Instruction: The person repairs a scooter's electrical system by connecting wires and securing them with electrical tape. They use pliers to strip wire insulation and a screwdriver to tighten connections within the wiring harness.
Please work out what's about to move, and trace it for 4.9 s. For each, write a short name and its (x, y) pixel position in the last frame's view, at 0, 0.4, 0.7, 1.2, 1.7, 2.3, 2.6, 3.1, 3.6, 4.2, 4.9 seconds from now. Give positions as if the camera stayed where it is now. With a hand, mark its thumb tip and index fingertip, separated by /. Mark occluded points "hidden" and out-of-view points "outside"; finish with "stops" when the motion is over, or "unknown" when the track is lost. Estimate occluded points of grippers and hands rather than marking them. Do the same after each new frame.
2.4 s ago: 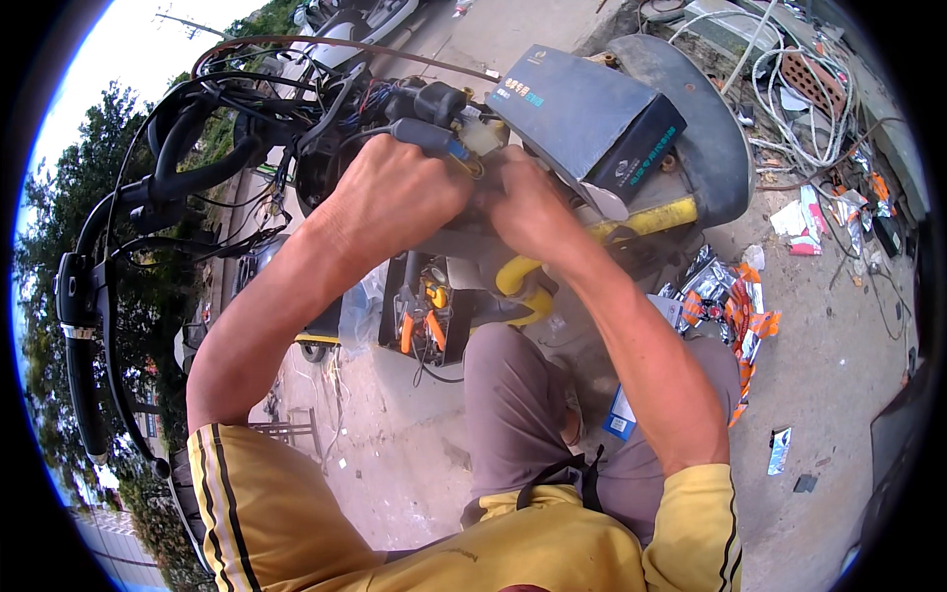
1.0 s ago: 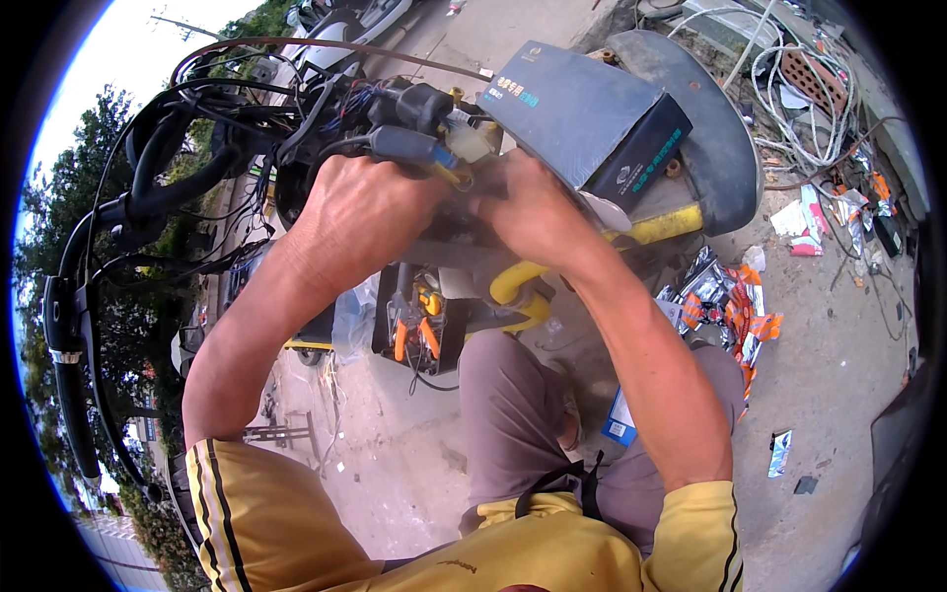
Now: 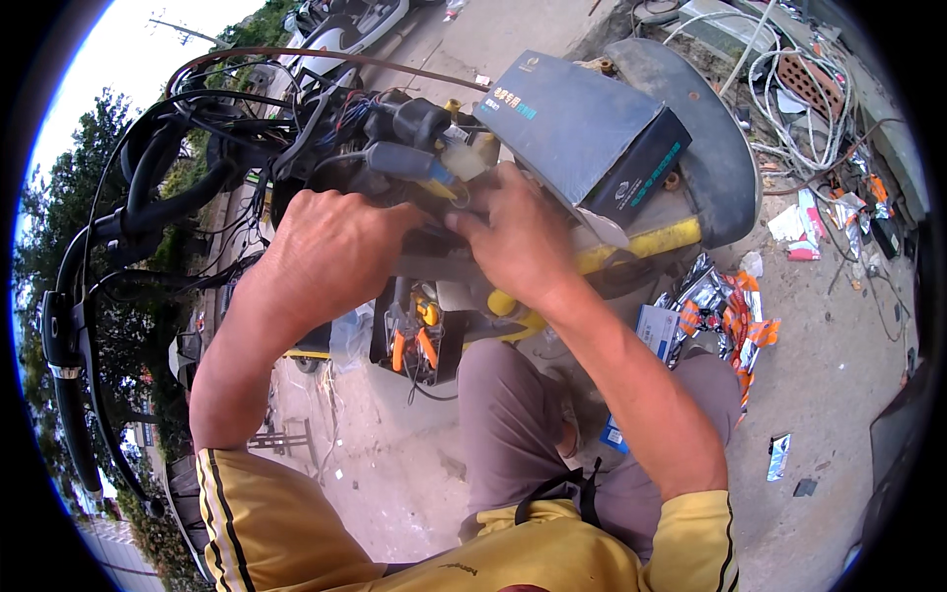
bundle of thin multicolored wires: (440, 213) (428, 228) (429, 228) (441, 220) (439, 215) (423, 215) (421, 212) (433, 211) (440, 217) (460, 227) (415, 214)
left hand: (381, 235)/(404, 218) (380, 249)/(399, 228) (386, 257)/(401, 232) (400, 258)/(420, 219) (405, 256)/(422, 218) (373, 209)/(375, 179) (375, 200)/(373, 177) (381, 196)/(378, 180) (389, 200)/(385, 185) (431, 253)/(423, 239) (366, 215)/(361, 202)
right hand: (453, 219)/(460, 214) (442, 230)/(447, 212) (446, 229)/(449, 208) (462, 220)/(467, 207) (454, 219)/(457, 203) (455, 229)/(468, 226) (458, 226)/(464, 218) (465, 228)/(480, 229) (479, 238)/(487, 232) (479, 240)/(477, 224) (464, 243)/(474, 227)

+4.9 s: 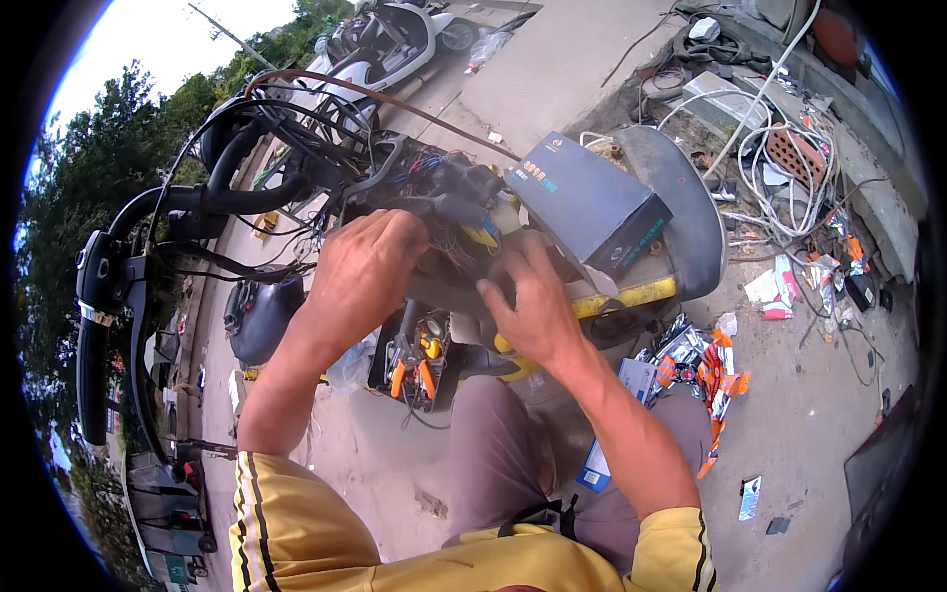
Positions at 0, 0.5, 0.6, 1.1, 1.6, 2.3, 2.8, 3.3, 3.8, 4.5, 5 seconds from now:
bundle of thin multicolored wires: (451, 255) (451, 258) (451, 260) (465, 259) (462, 268) (462, 263) (465, 266) (472, 261) stops
left hand: (412, 248)/(412, 237) (405, 250)/(408, 239) (404, 257)/(407, 243) (432, 275)/(448, 256) (433, 275)/(438, 262) (441, 281)/(444, 267) (441, 285)/(452, 266) (446, 287)/(462, 264) (448, 280)/(447, 267) (460, 280)/(459, 257) (454, 269)/(457, 254)
right hand: (486, 285)/(495, 272) (496, 280)/(493, 265) (497, 284)/(491, 267) (499, 291)/(484, 262) (485, 280)/(487, 272) (481, 258)/(484, 257) (483, 258)/(482, 252) (487, 253)/(485, 251) (489, 253)/(486, 252) (489, 259)/(495, 242) (489, 262)/(490, 257)

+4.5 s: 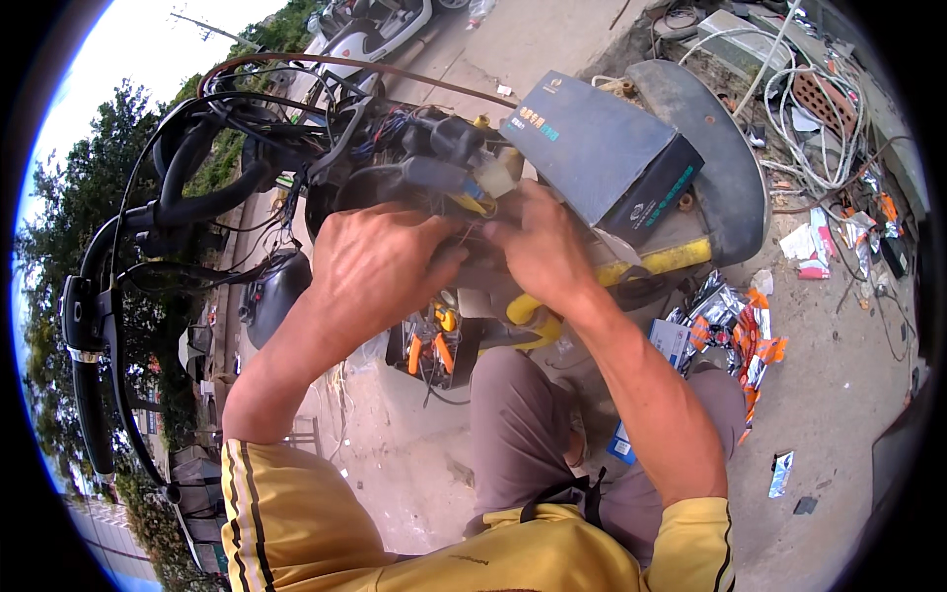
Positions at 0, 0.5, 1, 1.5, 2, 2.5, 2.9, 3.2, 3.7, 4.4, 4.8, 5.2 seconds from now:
bundle of thin multicolored wires: (471, 232) (473, 230) (462, 229) (469, 233) (472, 228) (480, 225) (482, 226) (486, 224) (489, 229) (481, 224) (489, 224) (492, 228)
left hand: (453, 253)/(451, 226) (447, 240)/(449, 223) (422, 232)/(432, 218) (438, 248)/(448, 228) (459, 270)/(467, 238) (456, 252)/(448, 239) (455, 247)/(444, 238) (458, 241)/(475, 221) (449, 237)/(455, 226) (439, 232)/(443, 227) (439, 233)/(442, 228) (456, 239)/(453, 225)
right hand: (490, 224)/(496, 203) (490, 228)/(492, 221) (490, 231)/(493, 217) (491, 223)/(490, 220) (494, 228)/(492, 210) (502, 219)/(499, 197) (511, 230)/(505, 200) (503, 236)/(506, 227) (496, 251)/(503, 239) (495, 234)/(497, 210) (514, 248)/(515, 232) (524, 246)/(523, 233)

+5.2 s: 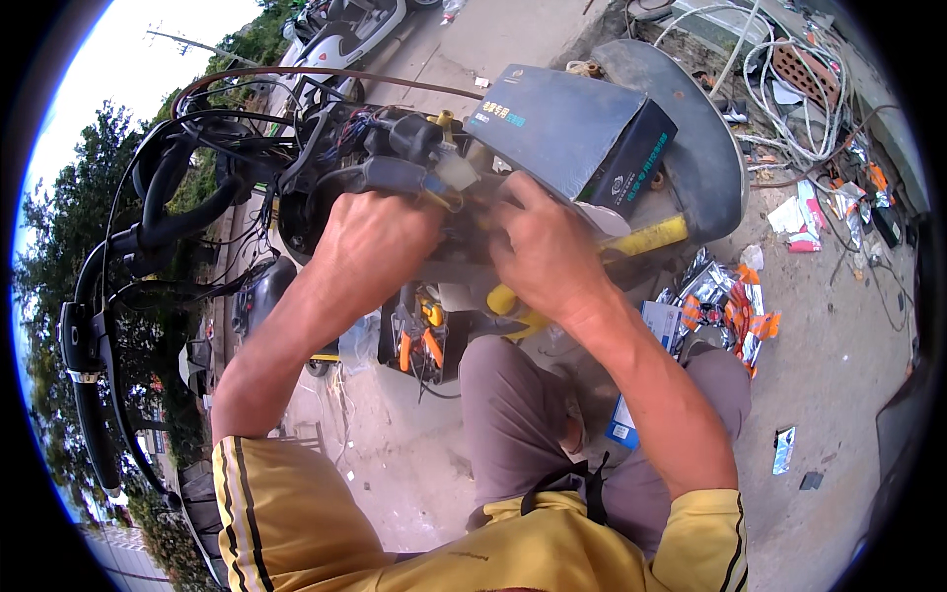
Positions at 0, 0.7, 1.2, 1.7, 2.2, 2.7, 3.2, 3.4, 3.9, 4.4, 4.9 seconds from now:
bundle of thin multicolored wires: (463, 222) (455, 226) (442, 226) (434, 239) (407, 212) (407, 212) (407, 212) (407, 212) (407, 212) hidden hidden
left hand: (429, 236)/(425, 221) (413, 230)/(417, 225) (419, 241)/(419, 227) (419, 254)/(404, 251) (371, 321)/(367, 311) (426, 365)/(424, 362) (408, 347)/(406, 342) (408, 346)/(410, 343) (419, 330)/(412, 318) (468, 329)/(459, 298) (538, 369)/(530, 365)
right hand: (497, 237)/(496, 224) (485, 236)/(481, 226) (484, 242)/(471, 225) (483, 248)/(464, 232) (490, 240)/(497, 233) (509, 267)/(519, 267) (540, 268)/(548, 266) (543, 272)/(550, 270) (542, 276)/(548, 273) (516, 280)/(523, 280) (595, 260)/(614, 271)

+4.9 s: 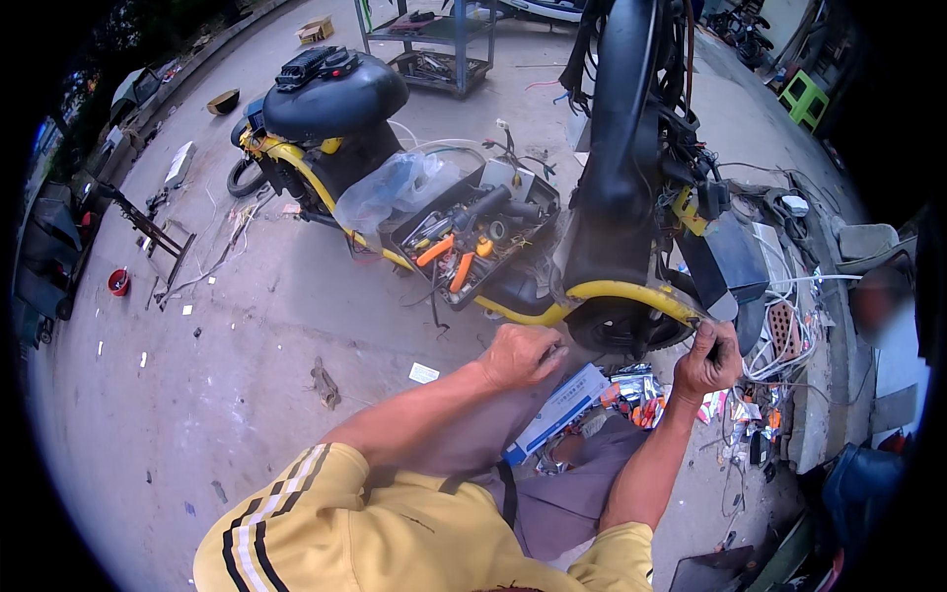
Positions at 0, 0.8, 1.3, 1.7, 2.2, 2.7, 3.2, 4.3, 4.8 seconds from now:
left hand: (558, 354)/(557, 347) (558, 353)/(553, 347) (563, 361)/(557, 354) (493, 338)/(481, 314) (455, 280)/(436, 276) (483, 288)/(462, 293) (489, 318)/(488, 326) (496, 278)/(509, 265) (502, 257)/(511, 242)
right hand: (706, 321)/(701, 332) (738, 393)/(712, 399) (744, 390)/(717, 394) (755, 430)/(729, 440) (751, 431)/(728, 439) (748, 426)/(723, 437) (745, 431)/(718, 441) (730, 429)/(704, 435) (684, 411)/(665, 420)

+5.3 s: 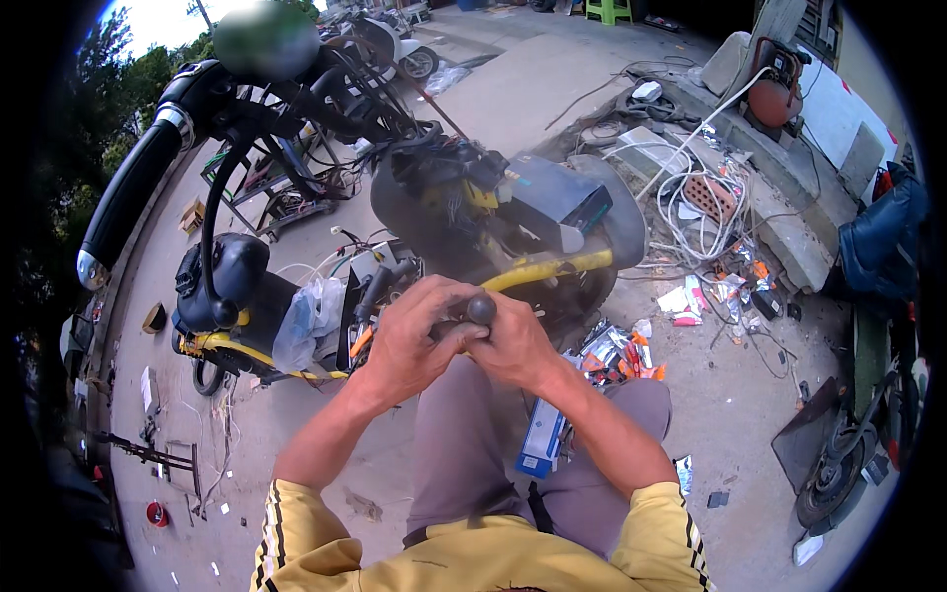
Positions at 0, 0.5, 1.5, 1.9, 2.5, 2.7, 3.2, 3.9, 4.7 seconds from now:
dark-handled screwdriver: (473, 309) (538, 269) (508, 268) (508, 268) (507, 272) (511, 270) (506, 276) (525, 263) (516, 263)
left hand: (467, 327)/(469, 290) (437, 241)/(443, 224) (427, 251)/(433, 236) (433, 251)/(437, 234) (437, 248)/(423, 242) (439, 248)/(437, 235) (431, 260)/(445, 232) (437, 260)/(443, 236) (444, 251)/(435, 234)
right hand: (453, 331)/(458, 297) (513, 256)/(503, 253) (489, 259)/(489, 254) (486, 261)/(485, 255) (490, 265)/(497, 249) (493, 264)/(500, 248) (490, 269)/(500, 251) (507, 255)/(513, 251) (496, 256)/(502, 247)

